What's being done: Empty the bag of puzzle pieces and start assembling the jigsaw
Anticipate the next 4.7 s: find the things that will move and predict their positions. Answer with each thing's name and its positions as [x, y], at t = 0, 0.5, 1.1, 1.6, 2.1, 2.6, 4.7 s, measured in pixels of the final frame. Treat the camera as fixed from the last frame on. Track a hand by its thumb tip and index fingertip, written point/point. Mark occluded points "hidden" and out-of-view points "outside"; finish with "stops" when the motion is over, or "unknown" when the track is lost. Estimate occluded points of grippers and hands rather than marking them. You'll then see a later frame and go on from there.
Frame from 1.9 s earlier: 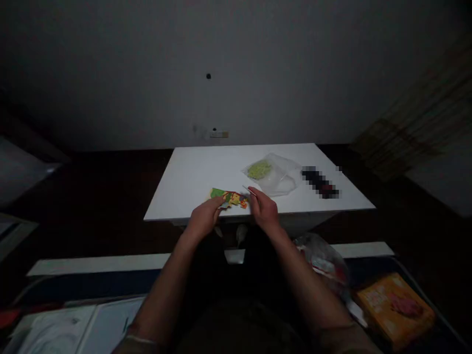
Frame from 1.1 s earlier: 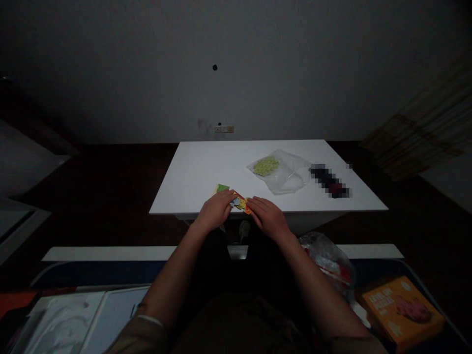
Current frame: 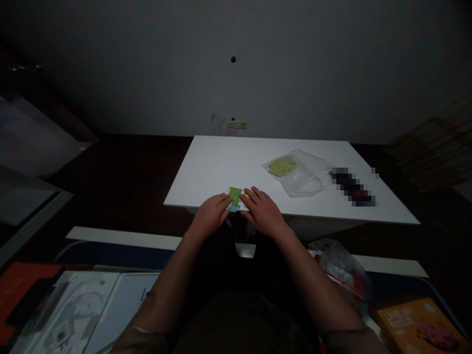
green-backed puzzle pieces: [235, 199] [239, 196] [279, 207] [293, 183] [307, 161] hidden hidden
clear bag with green pieces: [296, 172] [296, 172] [296, 172] [296, 172] [301, 155] [296, 164] [343, 320]
left hand: [230, 210]/[235, 200] [235, 201]/[241, 192] [267, 206]/[270, 206] [311, 190]/[319, 183] [295, 166]/[308, 155] [292, 142]/[305, 137] [293, 207]/[293, 200]
right hand: [245, 213]/[239, 197] [268, 203]/[265, 192] [288, 205]/[287, 200] unknown

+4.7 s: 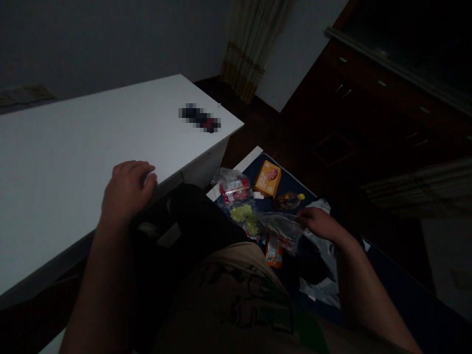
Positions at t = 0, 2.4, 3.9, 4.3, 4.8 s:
clear plastic puzzle bag: [280, 230] [58, 143] outside [137, 198] [262, 227]
pile of teal-backed puzzle pieces: hidden [64, 153] [86, 163] [34, 160] [71, 164]
left hand: [156, 177]/[156, 169] outside/[6, 115] unknown
right hand: [296, 219]/[297, 226] [132, 150]/[120, 146] [136, 154]/[122, 146] [190, 191]/[179, 164] [276, 216]/[277, 216]

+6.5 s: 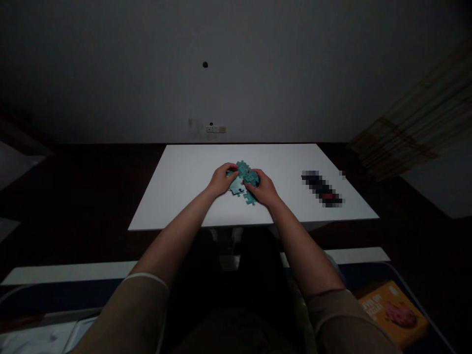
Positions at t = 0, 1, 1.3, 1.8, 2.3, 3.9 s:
yellow and peach puzzle section: hidden hidden hidden [215, 162] [216, 169] [206, 177]
right hand: [248, 185]/[250, 172] [265, 173]/[270, 170] [264, 172]/[265, 176] [264, 173]/[265, 169] unknown

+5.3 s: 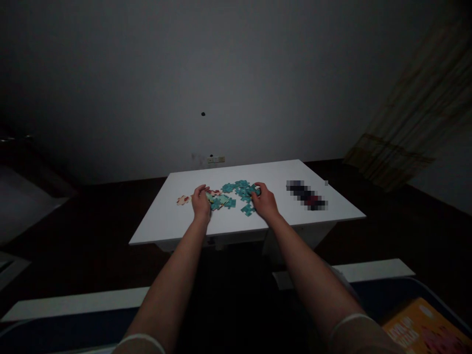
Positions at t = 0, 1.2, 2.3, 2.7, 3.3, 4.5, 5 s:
striped puzzle piece: hidden hidden hidden [192, 207] [183, 207] [173, 209] [173, 209]
dark red puzzle piece: hidden hidden hidden hidden [203, 218] [203, 219] [205, 232]
right hand: [255, 193]/[255, 185] [216, 207]/[216, 197] [230, 197]/[229, 192] [234, 198]/[230, 193] [236, 201]/[230, 194] [228, 198]/[228, 191] [226, 195]/[229, 188]

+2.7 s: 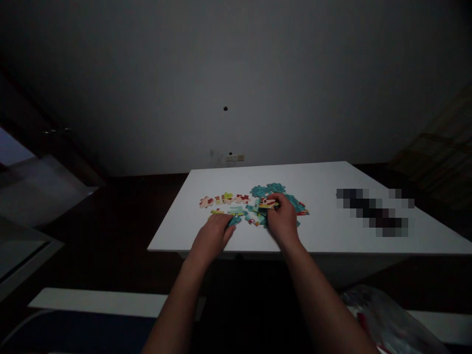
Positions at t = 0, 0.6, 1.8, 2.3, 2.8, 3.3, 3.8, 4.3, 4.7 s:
striped puzzle piece: [221, 212] [208, 210] [197, 213] [197, 213] [198, 212] [199, 212] [200, 212] [201, 221] [203, 219]
dark red puzzle piece: hidden [231, 226] [233, 229] [237, 246] [215, 214] [219, 218] stops
lime green puzzle piece: hidden [220, 217] hidden [226, 226] stops
left hand: [234, 227]/[237, 218] [204, 207]/[205, 211] [237, 238]/[238, 220] [238, 252]/[245, 239] [217, 209]/[219, 210] [208, 207]/[208, 198] [198, 205]/[198, 195] [206, 226]/[209, 216] [238, 239]/[239, 225]
right hand: [273, 206]/[267, 199] [274, 210]/[266, 199] [265, 205]/[265, 195] [264, 201]/[266, 192] [264, 200]/[265, 195] [268, 198]/[270, 193] [259, 204]/[258, 198] [267, 200]/[269, 195] [261, 215]/[261, 212]

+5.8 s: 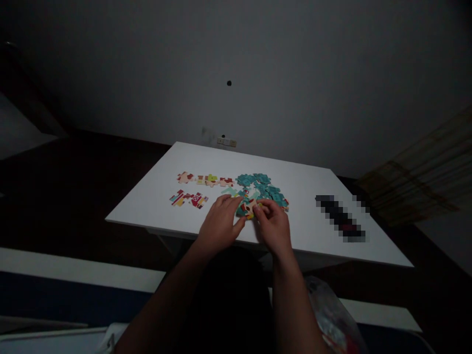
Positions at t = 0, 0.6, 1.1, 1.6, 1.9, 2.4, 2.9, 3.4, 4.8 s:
brown and cream puzzle piece: [249, 209] [240, 215] [241, 223] stops
red and yellow puzzle piece: [256, 208] [267, 208] [260, 227] [263, 230] [287, 235] [290, 230] [292, 226] [292, 226] hidden
pink and green puzzle piece: hidden hidden [273, 215] [273, 215] [273, 215] [271, 213] [276, 233] hidden [276, 226]
left hand: [246, 217]/[246, 199] [233, 218]/[238, 216] [233, 234]/[241, 228] [239, 248]/[247, 233] [240, 248]/[249, 232] [259, 244]/[262, 223] [245, 238]/[250, 222] [244, 238]/[249, 222] [253, 184]/[250, 180]
right hand: [256, 206]/[255, 204] [276, 208]/[277, 206] [269, 240]/[262, 234] [262, 248]/[261, 231] [292, 242]/[296, 228] [270, 235]/[270, 216] [286, 238]/[281, 230] [256, 199]/[255, 190] [268, 194]/[267, 186]

